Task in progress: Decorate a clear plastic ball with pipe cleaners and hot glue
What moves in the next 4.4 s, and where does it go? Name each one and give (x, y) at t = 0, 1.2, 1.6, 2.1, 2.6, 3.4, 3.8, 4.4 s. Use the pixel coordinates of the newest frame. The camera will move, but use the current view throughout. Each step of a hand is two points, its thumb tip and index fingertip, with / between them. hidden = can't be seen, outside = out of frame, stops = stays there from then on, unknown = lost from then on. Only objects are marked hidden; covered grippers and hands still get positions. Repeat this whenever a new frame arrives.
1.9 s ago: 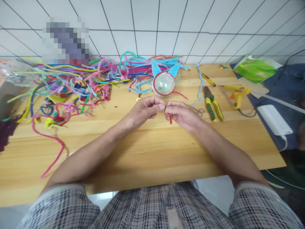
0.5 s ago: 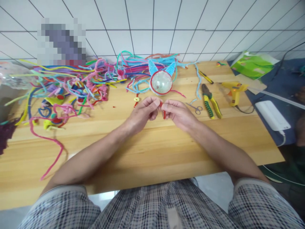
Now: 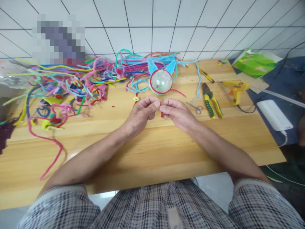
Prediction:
short red pipe cleaner: (162, 112) (165, 111) (160, 112) (162, 111) (164, 109) (164, 108) (160, 106) (161, 105)

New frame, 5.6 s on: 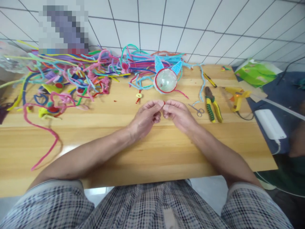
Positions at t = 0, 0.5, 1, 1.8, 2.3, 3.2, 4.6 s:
right hand: (161, 106)/(166, 110) (163, 107)/(168, 110) (164, 105)/(170, 110) (163, 105)/(168, 109) (163, 105)/(168, 111) (160, 105)/(167, 104) (163, 107)/(167, 101)

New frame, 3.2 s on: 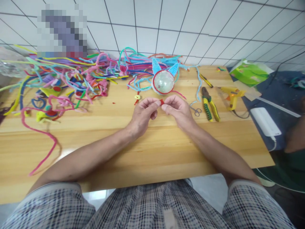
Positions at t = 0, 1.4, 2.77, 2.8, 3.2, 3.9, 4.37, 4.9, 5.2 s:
left hand: (163, 100)/(158, 104) (165, 105)/(162, 105) (164, 104)/(160, 107) (164, 104)/(160, 107) (165, 102)/(160, 106) (168, 103)/(162, 106) (170, 110)/(169, 105) (168, 107)/(170, 105) (167, 107)/(169, 104)
right hand: (159, 105)/(165, 104) (161, 107)/(165, 102) (162, 104)/(164, 103) (162, 104)/(164, 103) (161, 104)/(164, 106) (164, 104)/(168, 107) (163, 106)/(166, 109) (163, 105)/(167, 109) (163, 105)/(168, 110)

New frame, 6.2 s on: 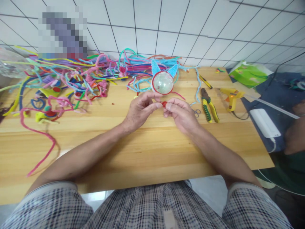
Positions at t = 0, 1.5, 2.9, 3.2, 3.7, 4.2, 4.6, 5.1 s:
left hand: (164, 105)/(163, 98) (168, 108)/(161, 110) (167, 103)/(159, 108) (165, 103)/(159, 110) (170, 105)/(161, 110) (169, 108)/(162, 107) (165, 109)/(159, 108) (169, 111)/(162, 110)
right hand: (162, 105)/(165, 109) (162, 105)/(166, 106) (167, 99)/(167, 101) (163, 102)/(165, 103) (163, 104)/(165, 104) (163, 103)/(163, 105) (202, 99)/(201, 100) (230, 104)/(246, 103)

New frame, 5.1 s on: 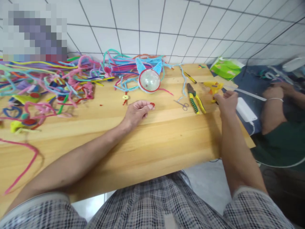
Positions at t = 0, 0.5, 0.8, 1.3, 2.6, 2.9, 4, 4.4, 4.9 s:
yellow hot glue gun: (213, 87) (225, 80) (207, 80) (182, 99) (177, 103) stops
right hand: (213, 96)/(226, 93) (218, 86)/(221, 87) (198, 95)/(198, 87) (178, 109)/(181, 111) (175, 113)/(177, 115) (174, 113)/(179, 116) stops

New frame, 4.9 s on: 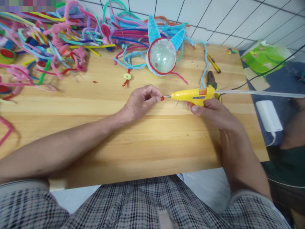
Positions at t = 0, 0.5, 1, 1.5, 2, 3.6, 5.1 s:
short red pipe cleaner: (162, 98) (162, 98) (162, 99) (162, 97) (162, 97) (159, 91) (165, 89)
yellow hot glue gun: (195, 95) (194, 95) (196, 95) (196, 95) (196, 95) (248, 88) (281, 75)
left hand: (166, 99)/(160, 101) (165, 99)/(160, 101) (164, 99)/(160, 101) (164, 99)/(160, 100) (164, 98)/(160, 98) (161, 93)/(154, 92) (170, 91)/(161, 91)
right hand: (187, 108)/(195, 113) (186, 109)/(194, 112) (188, 107)/(194, 112) (189, 108)/(193, 112) (188, 108)/(193, 112) (236, 101)/(245, 98) (164, 90)/(166, 94)

